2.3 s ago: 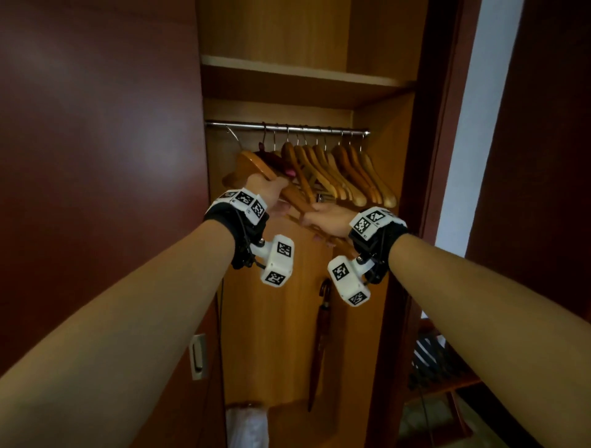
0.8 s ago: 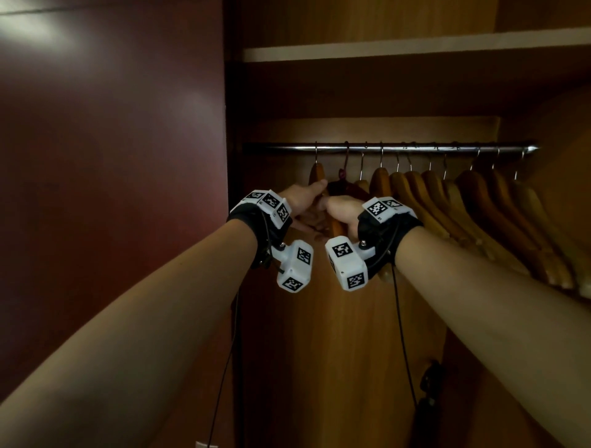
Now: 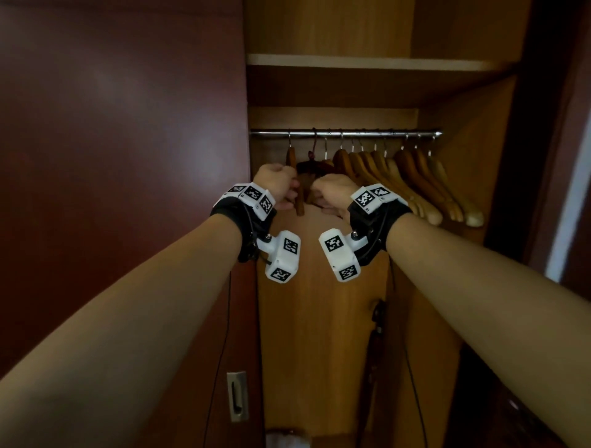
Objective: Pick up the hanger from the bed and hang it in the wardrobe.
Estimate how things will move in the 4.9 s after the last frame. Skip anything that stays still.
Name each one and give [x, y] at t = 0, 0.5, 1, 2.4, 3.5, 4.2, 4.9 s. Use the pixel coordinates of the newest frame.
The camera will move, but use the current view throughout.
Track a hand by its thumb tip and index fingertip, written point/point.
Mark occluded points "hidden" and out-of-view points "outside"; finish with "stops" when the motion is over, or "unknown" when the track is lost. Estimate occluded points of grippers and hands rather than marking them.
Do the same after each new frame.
left hand: [293, 171]/[295, 173] [397, 215]/[404, 220] outside unknown
right hand: [312, 187]/[309, 190] [437, 219]/[429, 220] outside unknown

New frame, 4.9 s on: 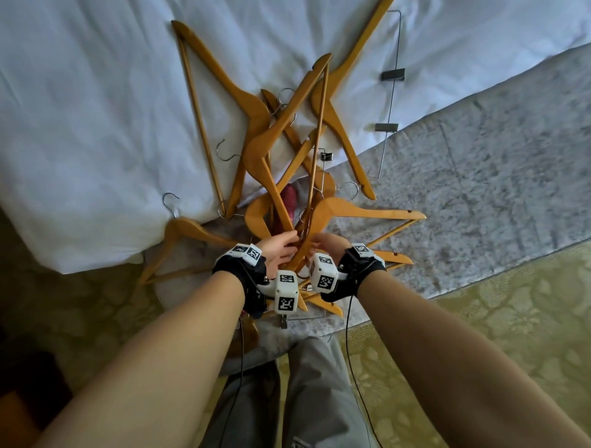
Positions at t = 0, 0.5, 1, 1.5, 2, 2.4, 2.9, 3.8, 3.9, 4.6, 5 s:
wooden hanger with crossbar: [332, 212] [341, 218] [301, 175] [7, 170] hidden hidden hidden hidden hidden hidden hidden
left hand: [296, 233]/[297, 241] [300, 233]/[306, 240] [250, 199]/[256, 201] [8, 199]/[22, 202] unknown
right hand: [310, 241]/[313, 242] [306, 249]/[308, 242] [276, 219]/[276, 215] [96, 239]/[60, 242] outside unknown

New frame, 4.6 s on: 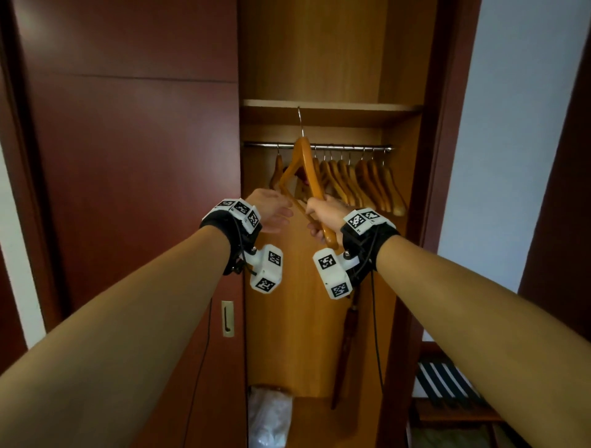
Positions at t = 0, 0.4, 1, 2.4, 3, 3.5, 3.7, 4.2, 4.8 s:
wooden hanger with crossbar: [306, 166] [273, 166] [270, 163] [277, 168] [257, 176] [257, 176] [257, 176] hidden hidden
left hand: [291, 202]/[294, 205] [262, 191]/[266, 194] [264, 174]/[266, 175] [274, 176]/[274, 178] [282, 191]/[284, 193] [344, 217]/[348, 218] [386, 235]/[391, 238] outside unknown
right hand: [308, 210]/[310, 205] [279, 197]/[283, 197] [272, 185]/[273, 187] [273, 189]/[277, 190] [289, 204]/[289, 201] [350, 228]/[353, 224] [396, 244]/[394, 241] outside unknown

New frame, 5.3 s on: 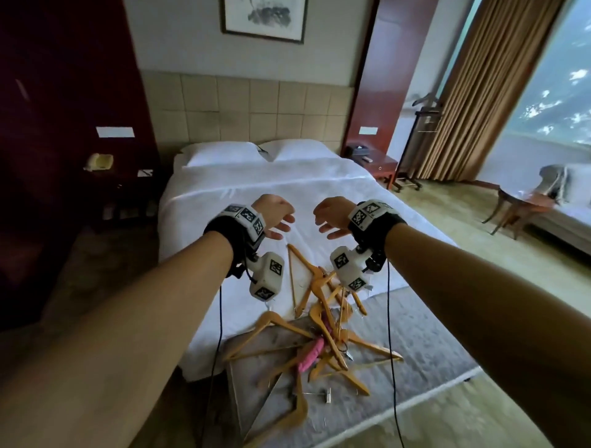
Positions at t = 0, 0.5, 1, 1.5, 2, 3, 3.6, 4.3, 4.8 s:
wooden hanger with crossbar: [321, 289] [321, 289] [321, 289] [321, 289] [321, 289] [319, 285] [286, 245] [149, 203] outside
left hand: [294, 209]/[295, 215] [313, 236]/[313, 241] [318, 261]/[321, 262] [327, 274]/[329, 276] [326, 291]/[328, 292] [334, 296]/[335, 298] [303, 243]/[306, 248] [199, 193]/[200, 194] outside
right hand: [315, 216]/[311, 217] [338, 248]/[334, 250] [352, 281]/[348, 283] [351, 296]/[348, 299] [341, 310]/[342, 315] [346, 308]/[343, 301] [330, 259]/[324, 255] [238, 203]/[240, 210] [59, 270]/[41, 239]

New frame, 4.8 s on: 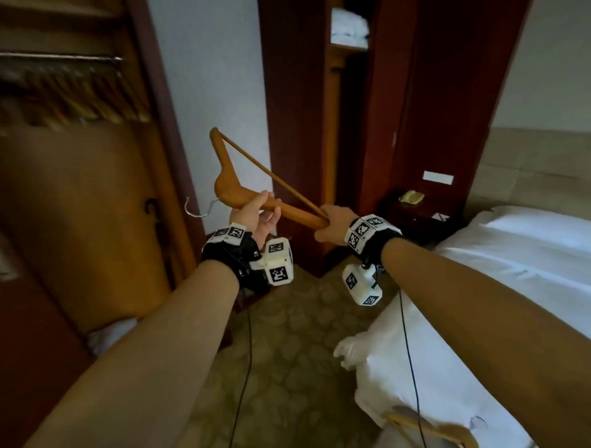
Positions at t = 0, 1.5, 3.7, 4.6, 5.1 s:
wooden hanger with crossbar: [240, 190] [74, 103] [50, 85] [36, 88] [36, 88]
left hand: [269, 193]/[269, 196] [90, 103]/[95, 108] [52, 92]/[53, 93] [59, 104]/[62, 102] [79, 115]/[83, 114]
right hand: [314, 238]/[319, 221] [142, 134]/[142, 130] [59, 99]/[65, 104] [70, 108]/[72, 102] [91, 112]/[92, 117]

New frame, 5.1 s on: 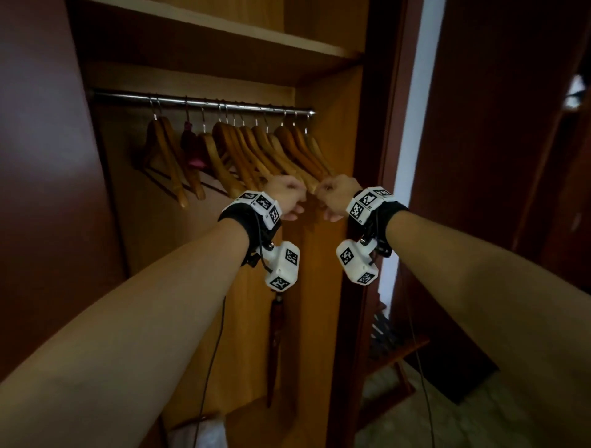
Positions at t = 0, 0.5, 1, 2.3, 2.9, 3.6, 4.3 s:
left hand: [302, 193]/[308, 192] [437, 215]/[445, 215] outside unknown
right hand: [320, 190]/[315, 197] [465, 220]/[452, 227] outside unknown

